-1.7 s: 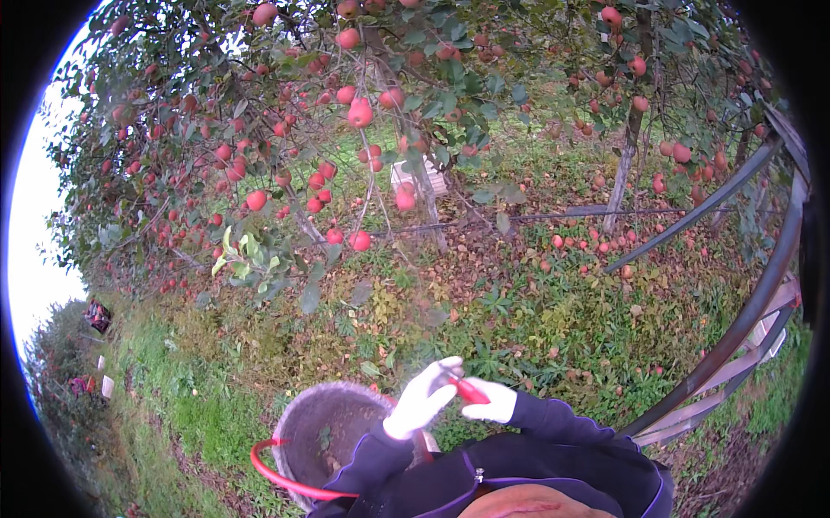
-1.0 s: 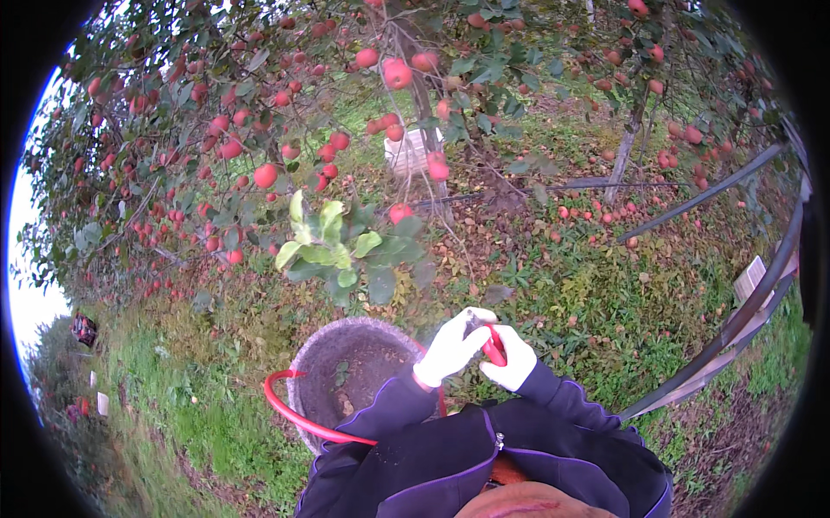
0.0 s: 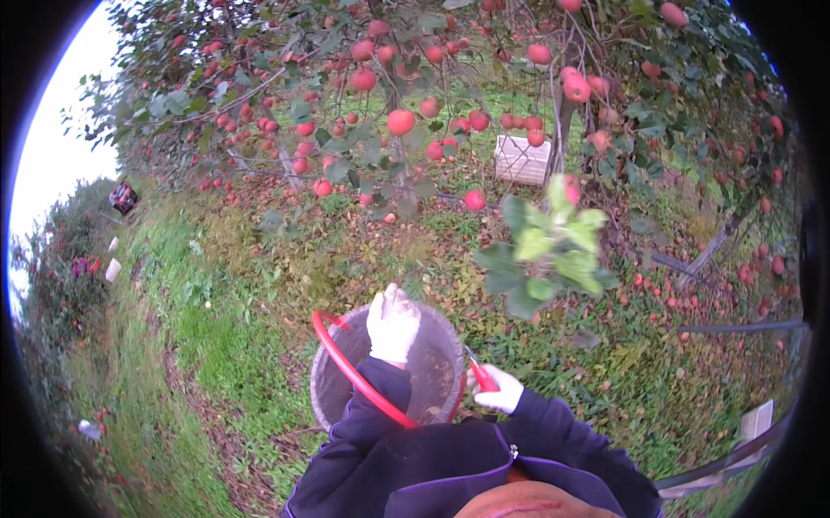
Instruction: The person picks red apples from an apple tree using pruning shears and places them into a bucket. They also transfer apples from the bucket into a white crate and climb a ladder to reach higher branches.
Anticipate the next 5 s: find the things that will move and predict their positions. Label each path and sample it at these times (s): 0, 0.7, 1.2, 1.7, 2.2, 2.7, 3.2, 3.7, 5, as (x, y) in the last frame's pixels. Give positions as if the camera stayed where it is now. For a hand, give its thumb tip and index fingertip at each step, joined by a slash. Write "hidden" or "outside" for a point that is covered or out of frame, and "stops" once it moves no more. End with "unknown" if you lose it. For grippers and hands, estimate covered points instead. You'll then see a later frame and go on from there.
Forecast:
red-handled pruning shears: (481, 374) (416, 218) (428, 136) (428, 123) (423, 115) (387, 216) (362, 257) (383, 257) (406, 136)
grey-lined bucket with red handle: (389, 369) (287, 286) (331, 237) (384, 215) (392, 201) (354, 233) (363, 234) (385, 249) (445, 180)
red apple: (401, 122) (401, 122) (401, 122) (401, 123) (402, 117) (402, 152) (382, 235) hidden (433, 138)
left hand: (378, 295)/(390, 287) (351, 186)/(360, 181) (381, 162)/(394, 161) (388, 124)/(406, 123) (395, 121)/(404, 118) (416, 166)/(402, 154) (390, 249)/(386, 235) (393, 271)/(392, 271) (354, 105)/(360, 100)
right hand: (475, 398)/(469, 375) (400, 236)/(411, 217) (427, 152)/(436, 132) (434, 131)/(439, 124) (430, 122)/(435, 123) (389, 230)/(385, 224) (363, 271)/(355, 263) (379, 272)/(372, 258) (395, 147)/(391, 140)

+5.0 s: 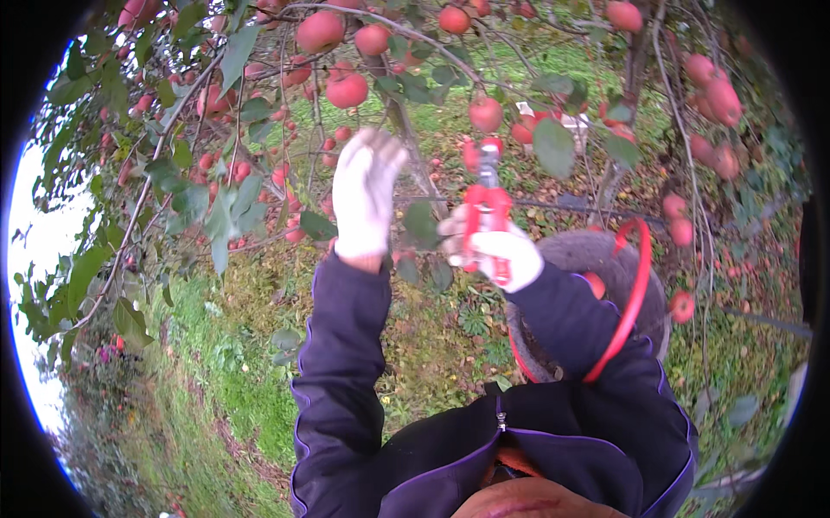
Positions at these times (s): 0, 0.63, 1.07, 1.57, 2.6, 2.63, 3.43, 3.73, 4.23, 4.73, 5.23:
red-handled pruning shears: (489, 207) (551, 179) (540, 184) (534, 165) (468, 233) (465, 235) (455, 252) (475, 269) (422, 292) (471, 277) (520, 242)
grey-lined bucket with red handle: (590, 308) (605, 235) (604, 247) (606, 242) (599, 289) (598, 290) (603, 303) (607, 284) (637, 301) (624, 283) (613, 269)
red apple: (346, 88) (349, 96) (329, 87) (305, 79) (377, 214) (378, 220) (402, 243) (425, 232) (588, 308) hidden hidden
left hand: (360, 153)/(365, 135) (318, 100)/(338, 89) (327, 111)/(324, 88) (299, 91)/(294, 77) (383, 210)/(374, 192) (395, 220)/(382, 202) (430, 248)/(420, 240) (431, 239)/(441, 217) (585, 305)/(590, 287) (591, 333)/(595, 328) (334, 73)/(319, 68)
right hand: (477, 242)/(456, 215) (552, 215)/(526, 199) (545, 213)/(523, 193) (537, 184)/(516, 177) (477, 257)/(475, 216) (473, 258)/(470, 219) (465, 272)/(461, 243) (472, 301)/(442, 277) (432, 332)/(411, 286) (461, 311)/(436, 260) (506, 287)/(481, 237)

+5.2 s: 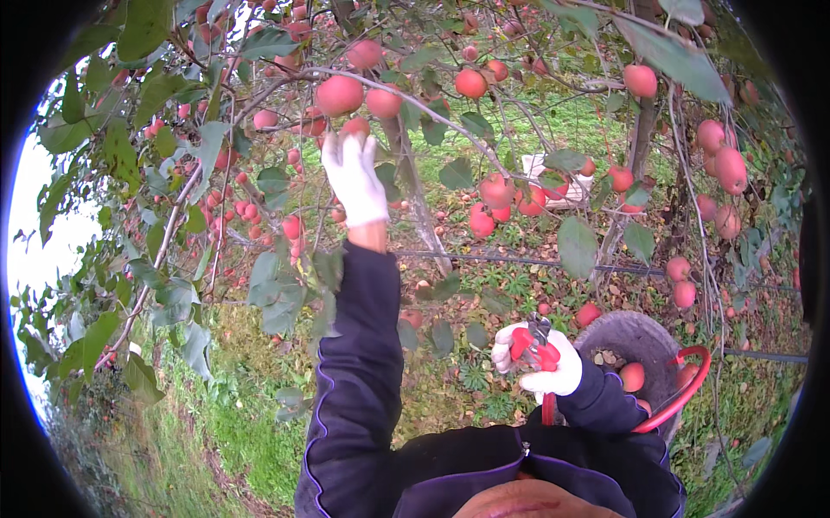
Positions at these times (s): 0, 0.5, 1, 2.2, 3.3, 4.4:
red-handled pruning shears: (537, 344) (552, 331) (555, 323) (557, 295) (571, 298) hidden
grey-lined bucket with red handle: (622, 370) (635, 363) (637, 356) (648, 336) (653, 334) (668, 346)
red apple: (340, 95) (338, 82) (327, 65) (349, 24) (464, 112) hidden
left hand: (352, 142)/(335, 131) (359, 90)/(316, 80) (311, 50)/(317, 58) (368, 33)/(333, 30) (466, 123)/(454, 107) (416, 148)/(410, 116)
right hand: (521, 388)/(499, 337) (539, 373)/(516, 322) (542, 363)/(520, 315) (548, 325)/(527, 284) (559, 320)/(540, 282) (546, 317)/(531, 269)

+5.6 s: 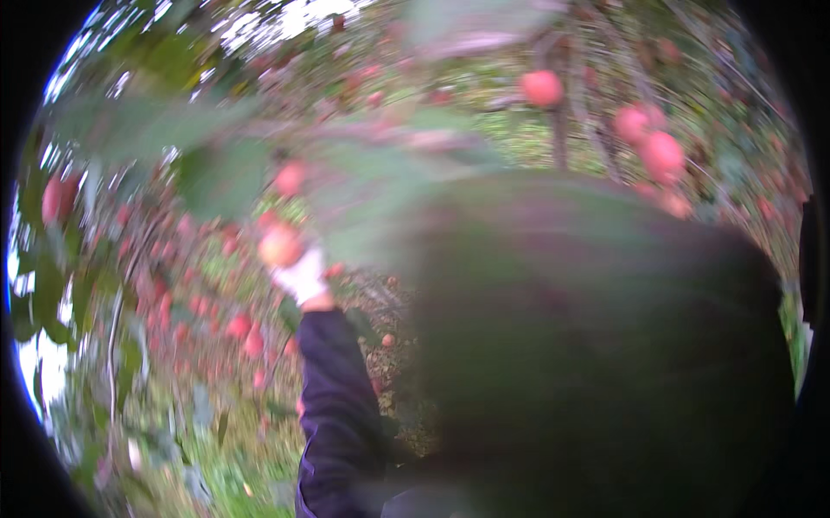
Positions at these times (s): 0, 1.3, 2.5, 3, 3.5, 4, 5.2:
red-handled pruning shears: hidden (488, 347) (315, 235) (310, 245) (328, 311) outside (320, 492)
grey-lined bucket with red handle: hidden (593, 361) (469, 355) (475, 358) (422, 432) (464, 457) (483, 510)
red apple: (281, 246) (305, 199) (282, 259) (281, 267) (315, 348) (472, 442) hidden
left hand: (267, 263)/(280, 240) (266, 197)/(279, 184) (258, 256)/(272, 244) (258, 264)/(272, 249) (280, 346)/(309, 310) (475, 455)/(479, 435) (322, 468)/(327, 436)
right hand: (476, 380)/(453, 351) (489, 357)/(461, 322) (326, 246)/(326, 231) (315, 253)/(313, 241) (316, 359)/(294, 314) outside (309, 516)/(293, 475)

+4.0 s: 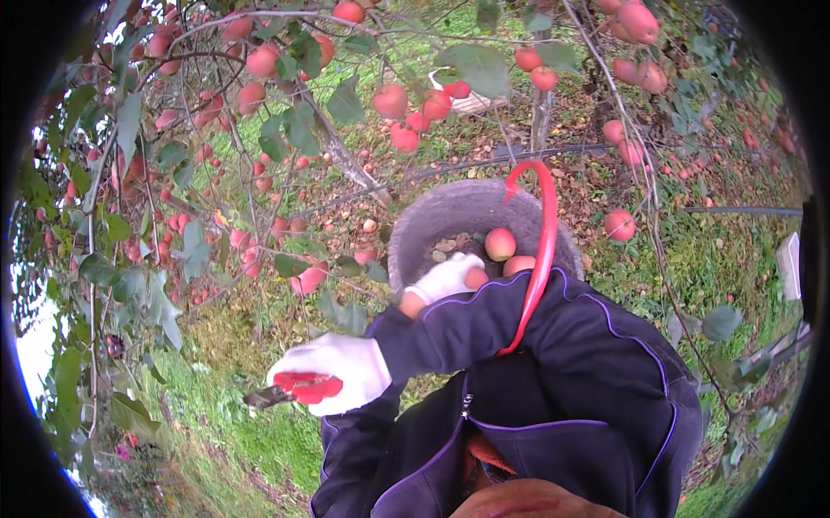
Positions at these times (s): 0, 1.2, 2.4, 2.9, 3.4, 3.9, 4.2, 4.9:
red-handled pruning shears: (298, 387) (332, 303) (259, 303) (259, 218) (339, 84) (470, 61) (526, 54) (527, 63)
grey-lined bucket with red handle: (482, 253) (522, 292) (355, 396) (499, 294) (482, 231) (462, 172) (505, 138) (494, 94)
left hand: (481, 290)/(482, 270) (329, 287)/(333, 249) (253, 368)/(256, 342) (225, 268)/(234, 242) (288, 83)/(303, 68) (320, 56)/(330, 42) (373, 8)/(380, 2) (319, 53)/(323, 51)
right hand: (317, 412)/(275, 380) (320, 347)/(298, 289) (262, 343)/(246, 277) (247, 259)/(241, 214) (312, 104)/(329, 75) (442, 66)/(466, 44) (502, 54)/(529, 43) (505, 65)/(525, 57)

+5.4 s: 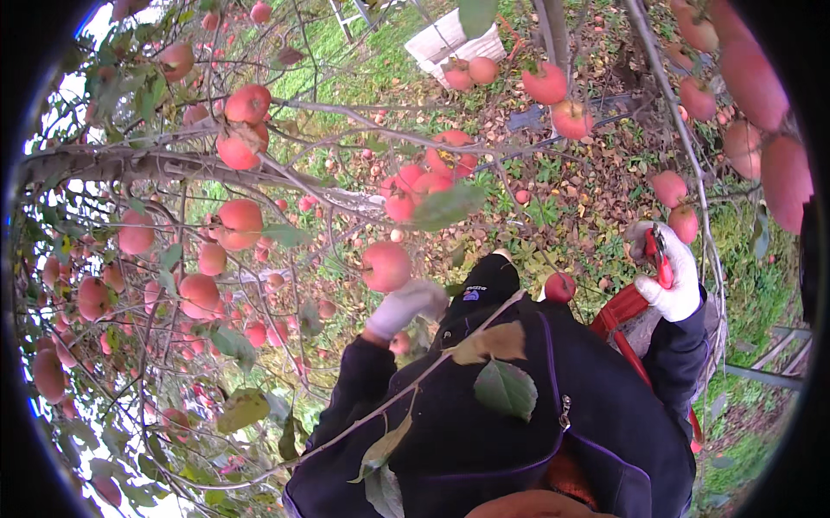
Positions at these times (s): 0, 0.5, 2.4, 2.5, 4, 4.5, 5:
red-handled pruning shears: (659, 256) (613, 266) (470, 219) (469, 218) (478, 144) (452, 194) (407, 204)
grey-lined bucket with red handle: (655, 339) (631, 328) (590, 286) (587, 285) (616, 315) (605, 353) (599, 333)
red apple: (432, 189) (432, 189) (450, 202) (451, 202) hidden (416, 218) (580, 293)
left hand: (426, 297)/(433, 299) (439, 209)/(460, 200) (455, 151)/(481, 151) (455, 149)/(481, 150) (278, 166)/(298, 151) (397, 204)/(424, 186) (453, 230)/(467, 218)
right hand: (638, 287)/(638, 230) (596, 290)/(597, 249) (476, 229)/(479, 216) (473, 228)/(472, 213) (454, 199)/(474, 143) (412, 224)/(427, 176) (396, 225)/(400, 174)

